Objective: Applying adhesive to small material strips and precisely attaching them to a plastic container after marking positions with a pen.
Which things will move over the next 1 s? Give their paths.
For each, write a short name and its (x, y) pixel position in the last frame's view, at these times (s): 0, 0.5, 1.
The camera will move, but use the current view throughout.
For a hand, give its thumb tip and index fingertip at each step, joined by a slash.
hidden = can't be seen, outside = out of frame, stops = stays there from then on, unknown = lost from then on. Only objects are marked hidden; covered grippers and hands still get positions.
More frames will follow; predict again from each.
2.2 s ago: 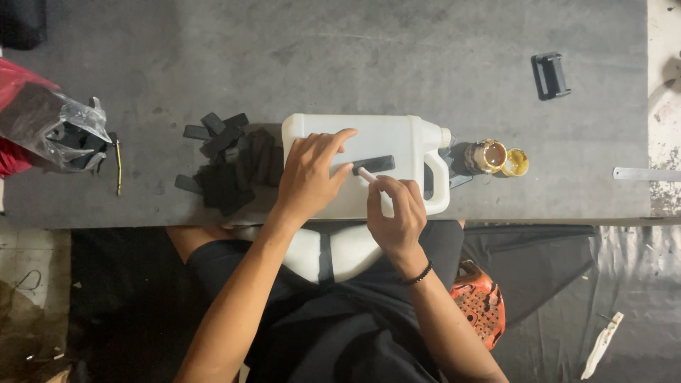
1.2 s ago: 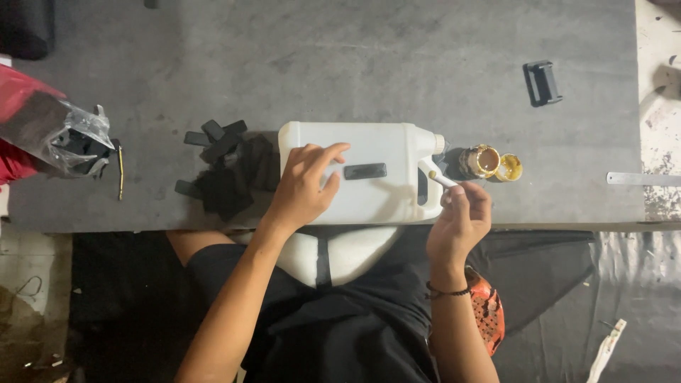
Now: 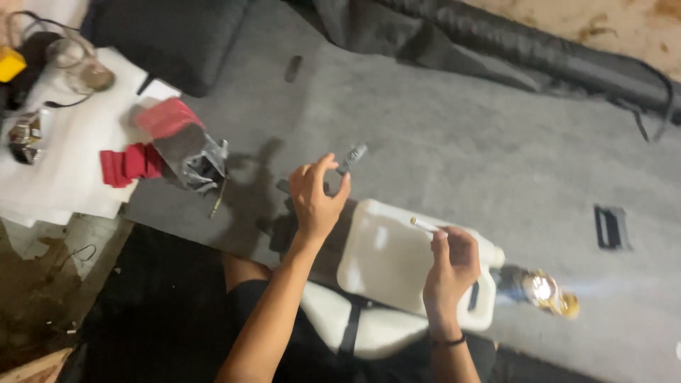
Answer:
white glue applicator stick: (426, 226) (410, 215) (415, 226)
small black strip: (352, 157) (305, 68) (307, 66)
left hand: (344, 172)/(332, 157) (306, 83)/(292, 66) (308, 82)/(295, 66)
right hand: (442, 233)/(447, 232) (422, 218)/(424, 220) (427, 230)/(436, 229)

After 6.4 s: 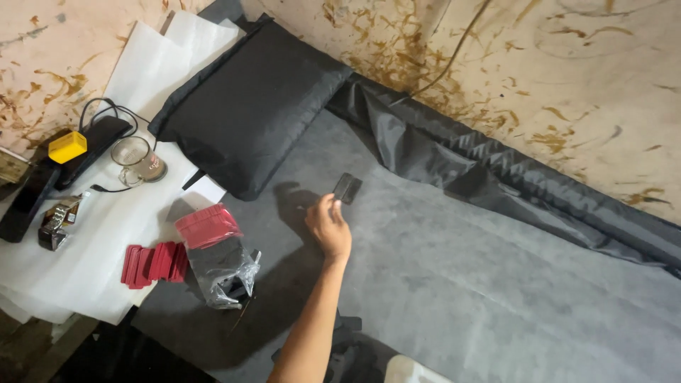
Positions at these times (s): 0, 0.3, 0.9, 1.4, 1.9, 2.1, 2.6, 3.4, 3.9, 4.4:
left hand: (337, 201)/(332, 196) (313, 208)/(313, 201) outside outside/(311, 380) outside outside outside outside outside outside

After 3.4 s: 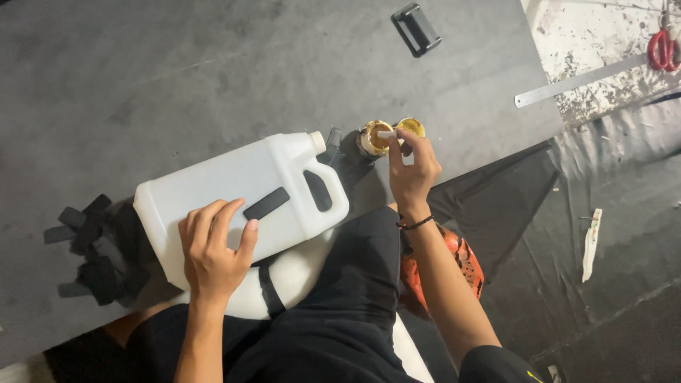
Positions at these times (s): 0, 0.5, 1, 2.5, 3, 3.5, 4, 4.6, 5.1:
white glue applicator stick: (388, 135) (414, 136) (424, 136) (501, 97) (347, 162) (294, 182) (268, 199) (265, 207) (260, 221)
left hand: (255, 219)/(242, 201) (250, 219)/(241, 202) (247, 218)/(240, 206) (242, 227)/(235, 216) (252, 224)/(241, 212) (252, 222)/(240, 213) (255, 223)/(239, 215) (256, 221)/(240, 219) (253, 223)/(239, 221)
right hand: (393, 136)/(401, 128) (426, 136)/(440, 130) (443, 135)/(445, 133) (545, 109)/(546, 99) (372, 161)/(376, 150) (310, 178)/(316, 167) (277, 202)/(287, 190) (275, 206)/(274, 213) (269, 220)/(264, 223)

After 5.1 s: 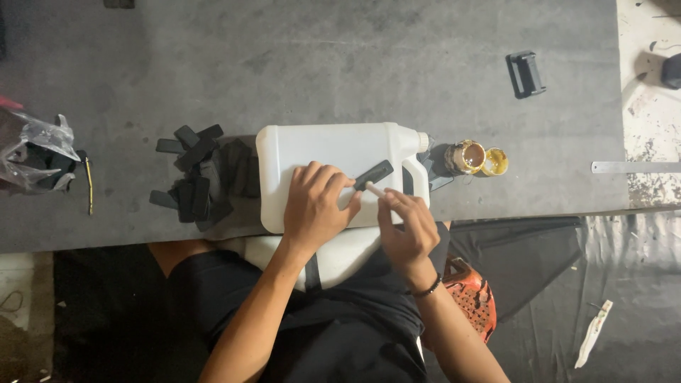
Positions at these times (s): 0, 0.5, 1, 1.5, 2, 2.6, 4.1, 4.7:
white glue applicator stick: (378, 191) (395, 170) (390, 170) (392, 169) (389, 168) (405, 178) (406, 183) (398, 192)
right hand: (385, 194)/(383, 194) (404, 174)/(405, 171) (399, 175)/(398, 173) (403, 173)/(400, 171) (400, 170)/(397, 169) (416, 180)/(416, 178) (414, 185)/(413, 185) (409, 195)/(408, 197)

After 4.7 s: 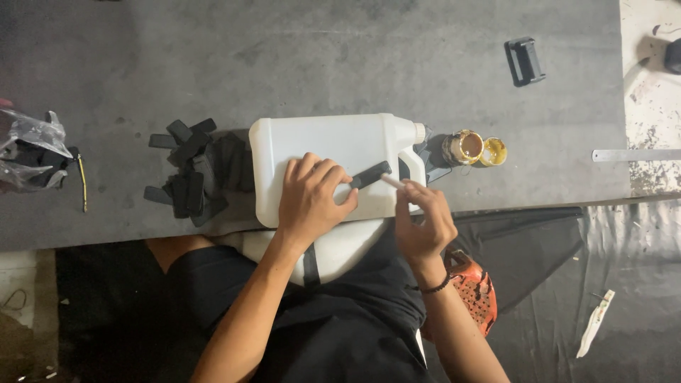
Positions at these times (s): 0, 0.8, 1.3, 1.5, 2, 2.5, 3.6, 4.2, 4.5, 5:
white glue applicator stick: (394, 183) (368, 181) (369, 176) (387, 172) (397, 171) (396, 178) (378, 190) (387, 176) (377, 181) (368, 182)
left hand: (354, 190)/(345, 185) (357, 189)/(344, 185) (360, 188)/(344, 185) (358, 188)/(344, 186) (356, 189)/(344, 186) (357, 189)/(344, 186) (336, 149)/(369, 144) (340, 191)/(348, 166) (345, 191)/(345, 172) (348, 196)/(347, 175)
right hand: (405, 186)/(403, 188) (378, 184)/(377, 182) (378, 179)/(375, 181) (397, 176)/(395, 176) (407, 176)/(406, 174) (404, 185)/(404, 183) (387, 192)/(390, 189) (394, 180)/(396, 175) (386, 186)/(389, 183) (378, 187)/(377, 184)

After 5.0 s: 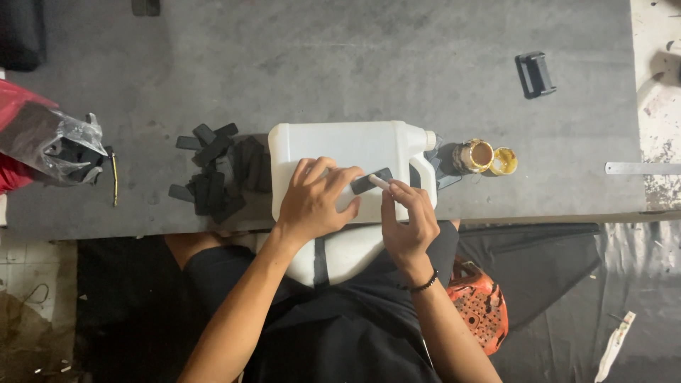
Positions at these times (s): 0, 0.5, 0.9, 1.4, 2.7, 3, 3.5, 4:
white glue applicator stick: (380, 183) (377, 187) (397, 181) (382, 188) (397, 168) (398, 172) (393, 170) (384, 186)
right hand: (389, 188)/(388, 185) (384, 191)/(385, 189) (404, 187)/(403, 184) (389, 192)/(387, 190) (408, 173)/(405, 170) (407, 177)/(406, 173) (403, 174)/(401, 171) (393, 190)/(391, 188)

